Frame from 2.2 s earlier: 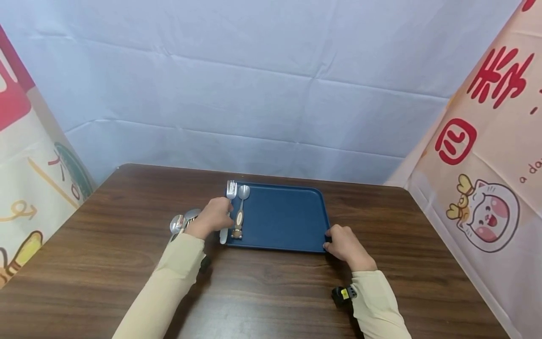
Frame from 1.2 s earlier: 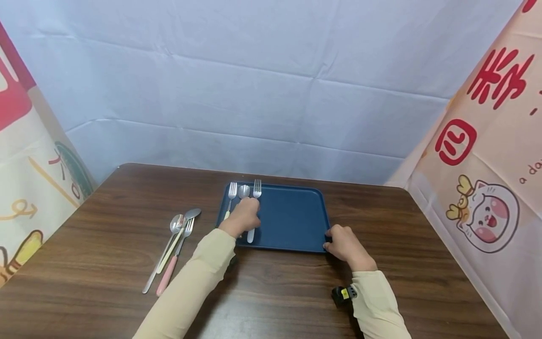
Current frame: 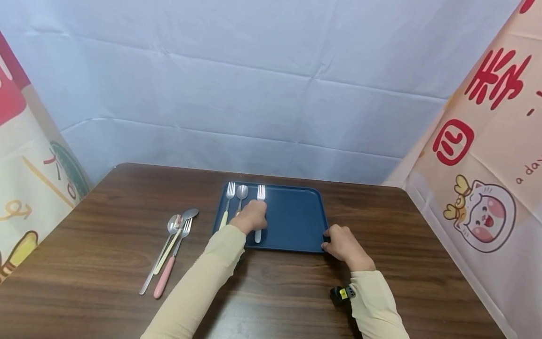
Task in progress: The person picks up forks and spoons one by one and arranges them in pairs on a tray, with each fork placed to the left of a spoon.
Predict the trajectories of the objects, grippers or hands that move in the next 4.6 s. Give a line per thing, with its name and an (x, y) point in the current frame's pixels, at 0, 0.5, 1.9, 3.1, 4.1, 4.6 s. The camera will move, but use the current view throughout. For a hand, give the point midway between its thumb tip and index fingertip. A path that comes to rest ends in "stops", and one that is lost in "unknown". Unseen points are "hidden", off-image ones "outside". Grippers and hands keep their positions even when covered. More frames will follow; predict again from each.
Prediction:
left hand: (269, 221) (270, 223) (256, 228) (220, 233) (190, 238) (182, 243)

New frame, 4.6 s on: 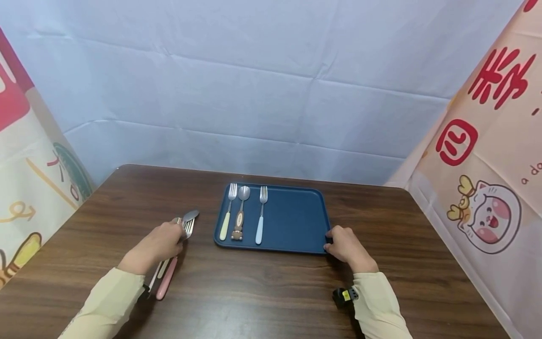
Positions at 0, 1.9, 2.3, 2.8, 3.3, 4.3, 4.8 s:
cream-handled spoon: (177, 242) (168, 240) (167, 239) (171, 237) (189, 227) (220, 222) (232, 223)
left hand: (185, 245) (175, 240) (173, 238) (183, 233) (199, 226) (229, 218) (241, 219)

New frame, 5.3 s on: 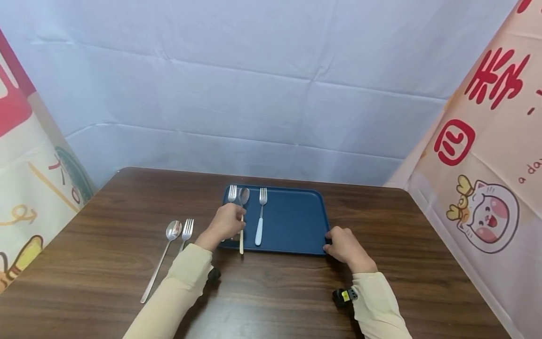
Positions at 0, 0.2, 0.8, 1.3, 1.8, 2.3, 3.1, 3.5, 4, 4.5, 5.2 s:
cream-handled spoon: (243, 221) (246, 221) (263, 216) (268, 216) (272, 218) stops
left hand: (251, 217) (255, 218) (268, 219) (275, 214) (278, 220) (280, 222) (281, 222) (281, 223) (290, 223) (296, 227) (282, 227)

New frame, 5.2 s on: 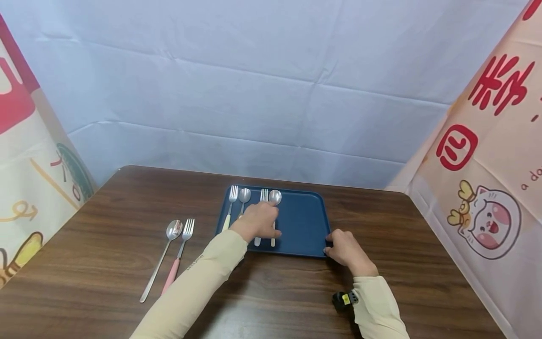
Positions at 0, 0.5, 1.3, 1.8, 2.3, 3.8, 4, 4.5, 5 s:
left hand: (283, 228) (272, 225) (250, 227) (238, 231) (220, 236) (190, 271) (187, 270) (184, 270) (182, 267)

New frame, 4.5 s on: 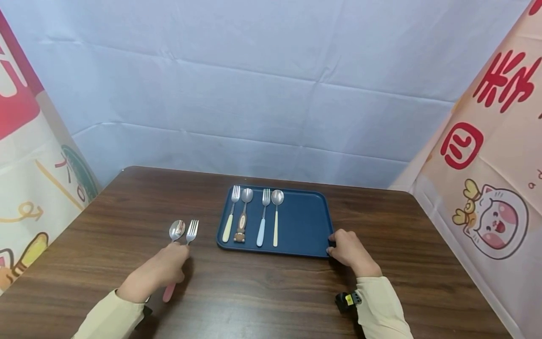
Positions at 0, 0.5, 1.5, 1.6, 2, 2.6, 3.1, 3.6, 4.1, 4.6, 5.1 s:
pink-handled fork: (180, 260) (180, 255) (178, 249) (179, 248) (190, 243) (210, 233) (228, 228) (243, 223) (257, 221) (270, 218) (278, 217)
left hand: (187, 270) (184, 267) (183, 262) (185, 261) (196, 257) (217, 248) (238, 239) (251, 235) (265, 233) (279, 229) (288, 223)

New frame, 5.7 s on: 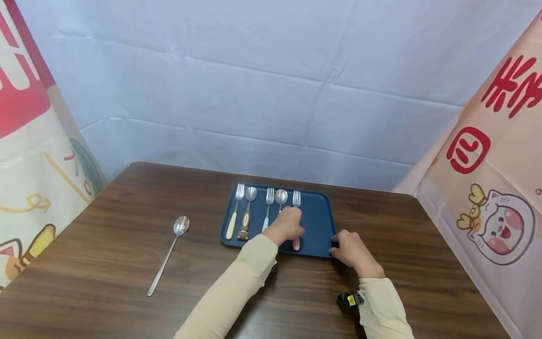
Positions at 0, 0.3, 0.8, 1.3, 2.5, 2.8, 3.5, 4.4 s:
left hand: (306, 231) (310, 230) (312, 228) (313, 228) (310, 233) (299, 231) (270, 237) (240, 241)

